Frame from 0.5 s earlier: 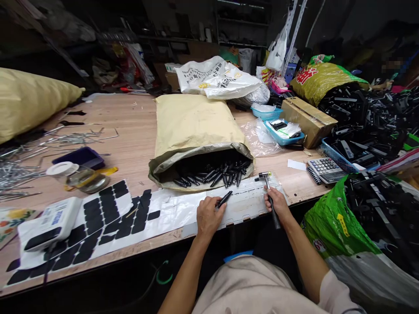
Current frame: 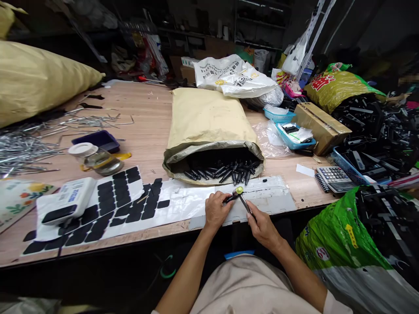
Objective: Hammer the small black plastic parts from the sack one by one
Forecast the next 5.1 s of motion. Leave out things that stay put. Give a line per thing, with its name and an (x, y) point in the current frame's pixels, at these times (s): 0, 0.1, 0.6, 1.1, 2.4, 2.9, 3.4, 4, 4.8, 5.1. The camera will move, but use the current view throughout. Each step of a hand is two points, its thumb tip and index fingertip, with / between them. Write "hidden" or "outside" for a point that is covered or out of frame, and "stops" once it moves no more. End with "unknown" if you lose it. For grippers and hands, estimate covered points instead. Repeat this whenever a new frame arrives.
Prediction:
small hammer with yellow tip: (247, 207) (245, 209) (252, 204) (269, 197) (269, 195) (268, 195) (245, 207) (255, 197) (263, 195) (264, 194)
small black plastic part: (231, 198) (231, 198) (233, 197) (233, 235) hidden hidden hidden hidden hidden hidden
small black plastic part: hidden hidden hidden hidden (223, 178) (231, 193) (229, 195) (231, 194) hidden hidden
left hand: (232, 200)/(231, 196) (232, 200)/(231, 195) (232, 200)/(231, 196) (231, 236)/(234, 230) (223, 181)/(222, 180) (232, 194)/(232, 190) (231, 196)/(233, 194) (231, 196)/(233, 192) (226, 223)/(222, 231) (236, 228)/(231, 238)
right hand: (248, 216)/(243, 200) (248, 217)/(242, 201) (253, 210)/(250, 197) (266, 191)/(265, 184) (266, 192)/(265, 183) (265, 194)/(264, 184) (246, 212)/(240, 198) (255, 201)/(252, 190) (261, 194)/(259, 185) (261, 193)/(259, 185)

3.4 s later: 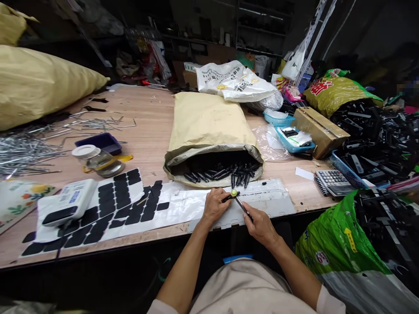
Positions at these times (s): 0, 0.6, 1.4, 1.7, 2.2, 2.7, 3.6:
small hammer with yellow tip: (244, 209) (255, 200) (263, 198) (263, 197) (263, 197) (263, 197) (245, 203)
small black plastic part: hidden hidden hidden hidden (229, 179) (224, 194) (227, 195)
left hand: (231, 198)/(233, 196) (231, 198)/(233, 195) (226, 227)/(222, 234) (235, 232)/(231, 241) (233, 180)/(229, 184) (224, 198)/(222, 196) (228, 197)/(229, 193)
right hand: (246, 215)/(240, 201) (254, 204)/(252, 193) (261, 197)/(258, 188) (260, 196)/(258, 188) (261, 196)/(259, 187) (261, 196)/(259, 187) (245, 209)/(240, 195)

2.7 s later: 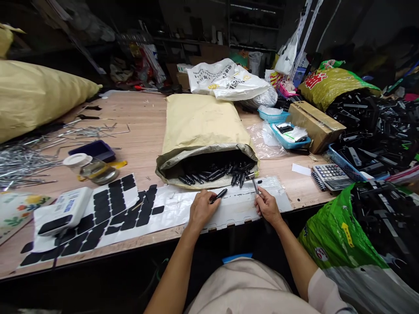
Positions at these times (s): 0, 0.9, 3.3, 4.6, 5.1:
small hammer with yellow tip: (259, 196) (239, 203) (254, 195) stops
right hand: (255, 195)/(254, 186) (239, 209)/(234, 195) (251, 195)/(249, 185) stops

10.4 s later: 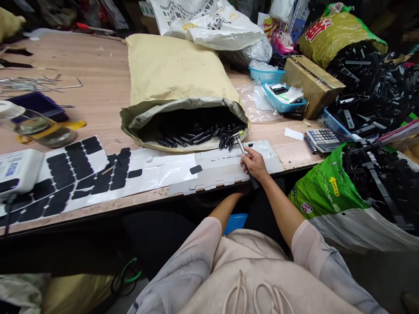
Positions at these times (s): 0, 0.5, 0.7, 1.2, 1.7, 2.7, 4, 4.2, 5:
small hammer with yellow tip: (245, 157) (245, 156) (245, 157) (245, 157) (245, 156) (231, 177) (249, 155) stops
small black plastic part: hidden hidden hidden hidden (190, 136) (215, 164) (232, 206) hidden hidden
right hand: (241, 155)/(238, 147) (241, 155)/(239, 147) (241, 155)/(239, 147) (240, 155)/(239, 147) (241, 155)/(239, 147) (232, 182)/(225, 169) (244, 158)/(243, 151) stops

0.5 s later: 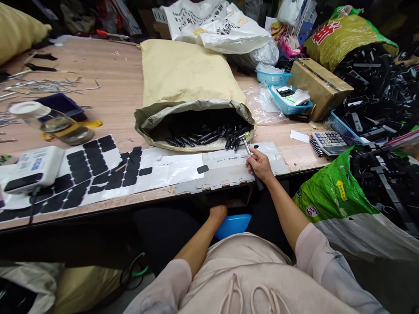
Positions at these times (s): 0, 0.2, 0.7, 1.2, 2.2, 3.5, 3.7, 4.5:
small hammer with yellow tip: (251, 158) (251, 158) (251, 159) (251, 158) (237, 177) (255, 157) stops
small black plastic part: hidden hidden hidden (199, 137) (222, 164) (238, 207) hidden hidden
right hand: (247, 157)/(245, 149) (247, 157)/(245, 149) (246, 157)/(245, 149) (247, 156)/(245, 149) (238, 182)/(232, 169) (250, 159)/(249, 153) stops

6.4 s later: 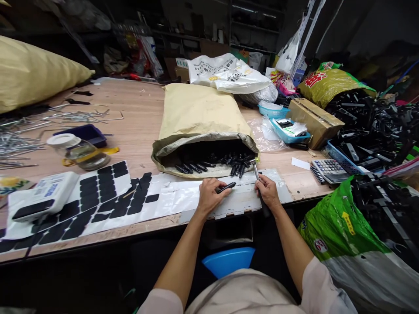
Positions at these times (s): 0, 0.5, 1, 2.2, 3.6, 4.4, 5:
small hammer with yellow tip: (259, 181) (257, 182) (257, 182) (240, 201) (254, 185) stops
small black plastic part: (227, 187) (229, 234) hidden hidden hidden hidden hidden
small black plastic part: hidden hidden hidden (228, 187) (240, 234) hidden hidden
small black plastic part: hidden hidden hidden hidden hidden (194, 169) (221, 183)
left hand: (228, 188)/(226, 187) (233, 236)/(232, 232) (242, 192)/(242, 198) (229, 191)/(228, 188) (238, 237)/(240, 234) (195, 165)/(191, 165) (224, 185)/(222, 184)
right hand: (255, 181)/(252, 176) (254, 182)/(251, 176) (254, 183)/(250, 177) (242, 209)/(236, 195) (251, 186)/(249, 180) stops

